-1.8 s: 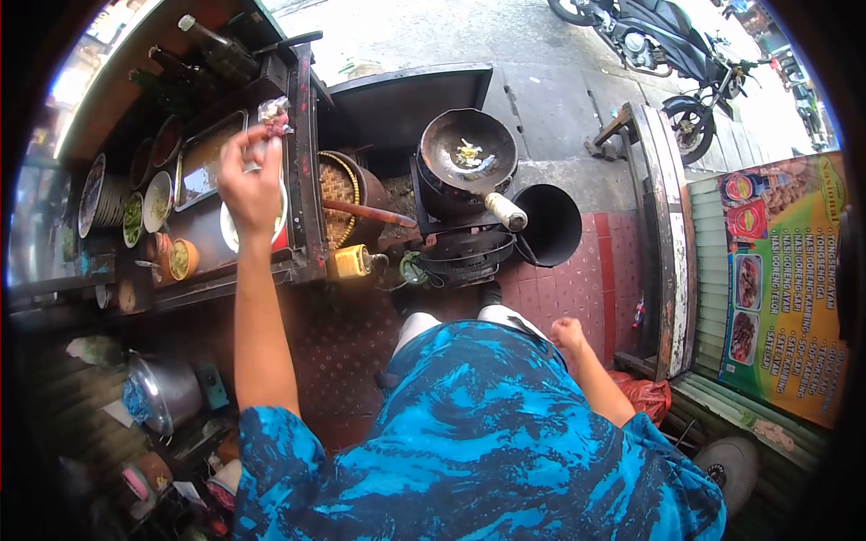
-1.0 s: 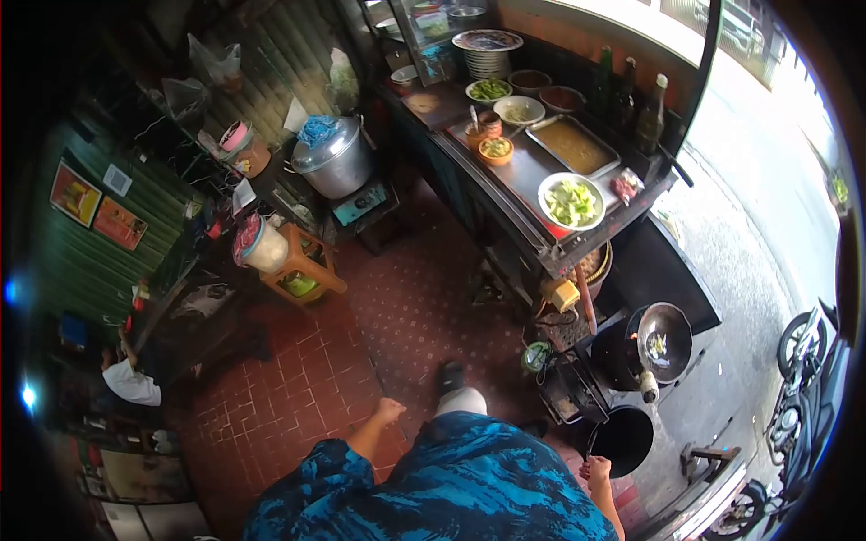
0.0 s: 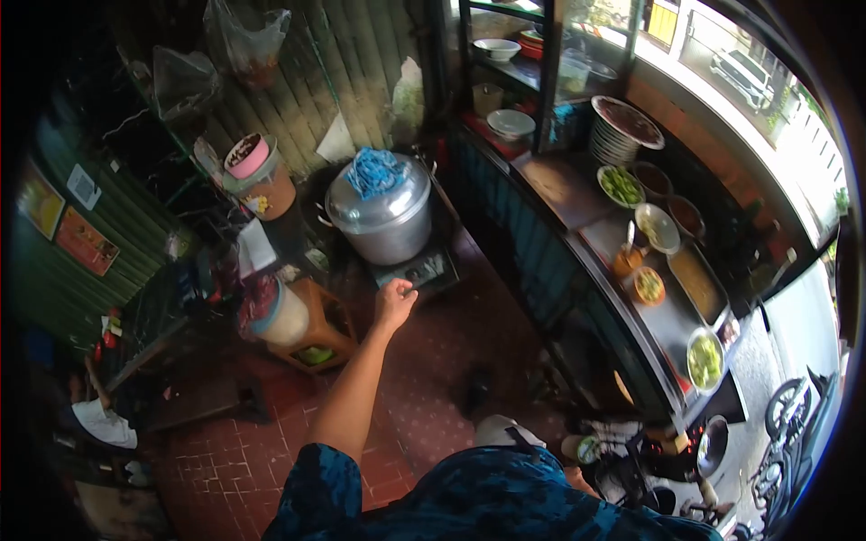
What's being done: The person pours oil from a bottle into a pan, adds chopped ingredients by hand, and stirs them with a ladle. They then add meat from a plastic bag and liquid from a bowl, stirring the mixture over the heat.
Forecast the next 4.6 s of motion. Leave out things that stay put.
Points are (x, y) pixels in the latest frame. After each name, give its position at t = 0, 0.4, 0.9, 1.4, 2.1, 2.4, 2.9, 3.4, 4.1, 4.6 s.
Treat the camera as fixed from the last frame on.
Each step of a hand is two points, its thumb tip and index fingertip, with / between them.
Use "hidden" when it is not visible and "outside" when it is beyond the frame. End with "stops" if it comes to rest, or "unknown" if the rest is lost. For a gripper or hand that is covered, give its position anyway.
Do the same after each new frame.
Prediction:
blue striped cloth: (375, 172) (375, 172) (378, 174) (374, 151) (590, 498) (640, 495) (668, 499) (655, 525) (600, 522) (608, 501)
left hand: (415, 293)/(407, 286) (371, 198)/(361, 199) (356, 168)/(349, 176) (353, 138)/(356, 141) (589, 516)/(622, 478) (634, 498)/(662, 482) (663, 503)/(679, 496) (649, 531)/(656, 520) (593, 532)/(589, 518) (562, 524)/(558, 516)
right hand: (556, 468)/(557, 469) (548, 331)/(543, 336) (534, 376)/(532, 383) (517, 332)/(514, 340) (603, 487)/(604, 476) (645, 504)/(657, 485) (665, 507)/(677, 495) (656, 533)/(664, 523) (608, 524)/(607, 522) (601, 514)/(602, 509)

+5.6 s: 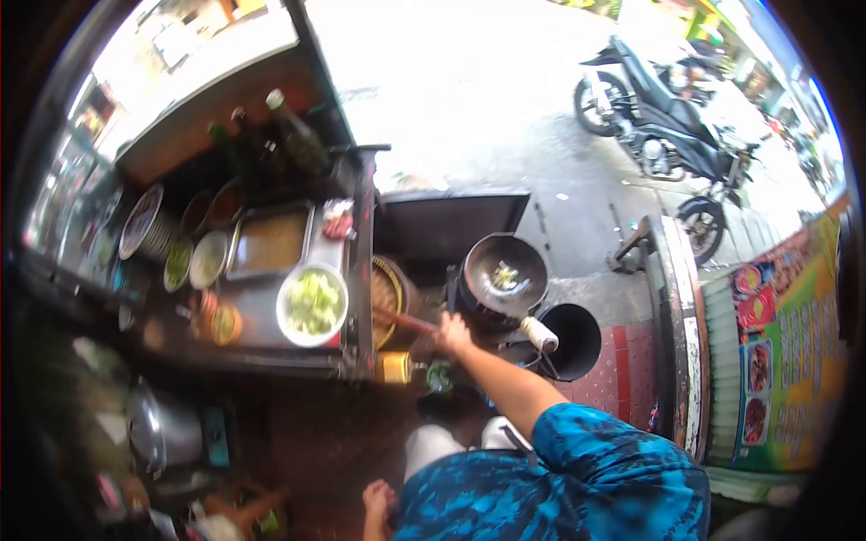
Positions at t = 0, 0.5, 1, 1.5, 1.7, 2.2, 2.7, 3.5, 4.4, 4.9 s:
ladle with long wooden handle: (395, 318) (389, 306) (522, 289) (576, 310) (568, 301) (569, 311) (561, 303) (562, 307) (565, 305) (554, 310)
left hand: (387, 485)/(384, 481) (376, 465)/(376, 462) (411, 460)/(409, 456) (455, 474)/(450, 469) (452, 470)/(447, 465) (438, 467)/(435, 462) (431, 457)/(428, 453) (430, 463)/(427, 459) (425, 462)/(424, 458) (421, 458)/(420, 454)
right hand: (432, 334)/(443, 319) (410, 318)/(414, 318) (576, 324)/(568, 316) (604, 356)/(603, 341) (598, 342)/(598, 326) (601, 358)/(602, 342) (596, 348)/(598, 331) (598, 355)/(599, 338) (606, 351)/(607, 333) (590, 355)/(592, 336)

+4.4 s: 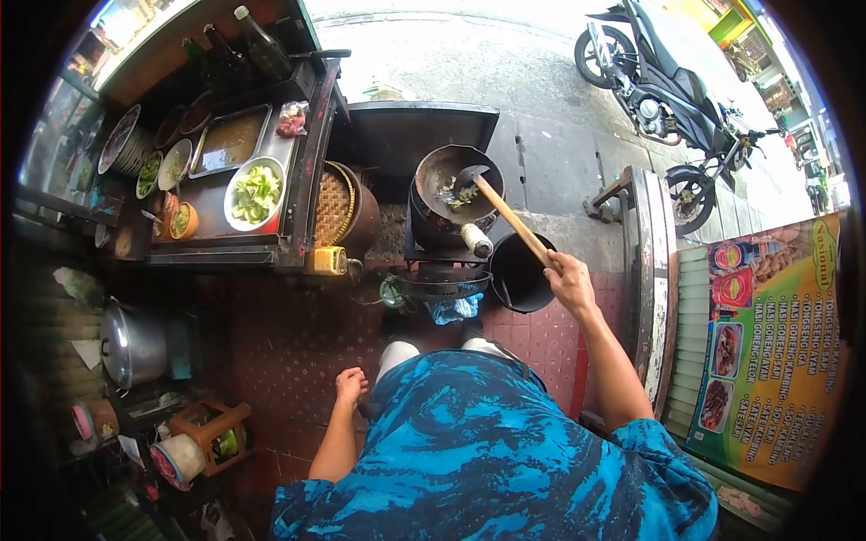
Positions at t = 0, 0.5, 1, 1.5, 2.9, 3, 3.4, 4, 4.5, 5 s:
ladle with long wooden handle: (503, 210) (490, 212) (498, 224) (494, 220) (498, 217) (491, 215) (522, 217) (496, 211) (478, 208) (500, 217)
right hand: (550, 271)/(552, 252) (530, 272)/(534, 252) (536, 285)/(541, 268) (532, 279)/(537, 263) (534, 278)/(540, 262) (529, 277)/(534, 260) (565, 281)/(568, 262) (534, 265)/(537, 248) (528, 275)/(531, 255) (536, 284)/(541, 266)

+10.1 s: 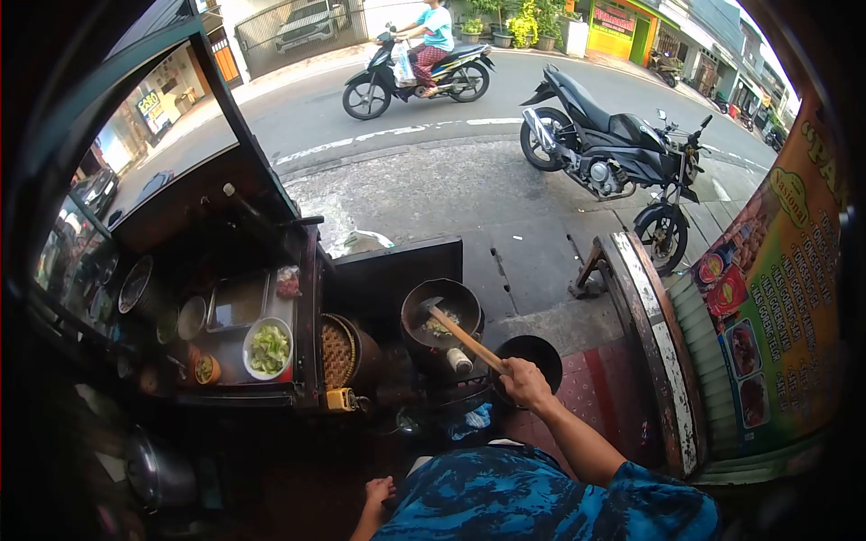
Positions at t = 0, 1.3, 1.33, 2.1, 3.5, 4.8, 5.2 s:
ladle with long wooden handle: (463, 335) (475, 336) (475, 337) (476, 332) (478, 336) (478, 326) (486, 332)
right hand: (505, 378)/(507, 363) (518, 376)/(520, 362) (518, 377)/(520, 364) (514, 370)/(516, 357) (518, 374)/(520, 362) (506, 371)/(510, 361) (522, 373)/(521, 360)

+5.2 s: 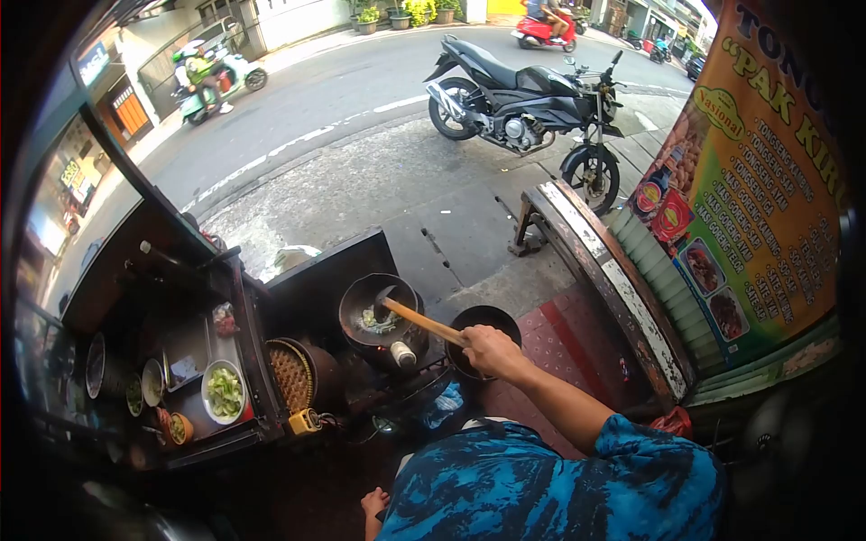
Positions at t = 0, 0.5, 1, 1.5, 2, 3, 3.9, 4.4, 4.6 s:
ladle with long wooden handle: (418, 319) (403, 322) (389, 317) (376, 326) (408, 318) (393, 326) (392, 326) (398, 318) (389, 325)
right hand: (466, 351)/(463, 339) (451, 343)/(448, 335) (447, 337)/(443, 322) (434, 347)/(430, 332) (457, 344)/(456, 330) (445, 352)/(443, 336) stops

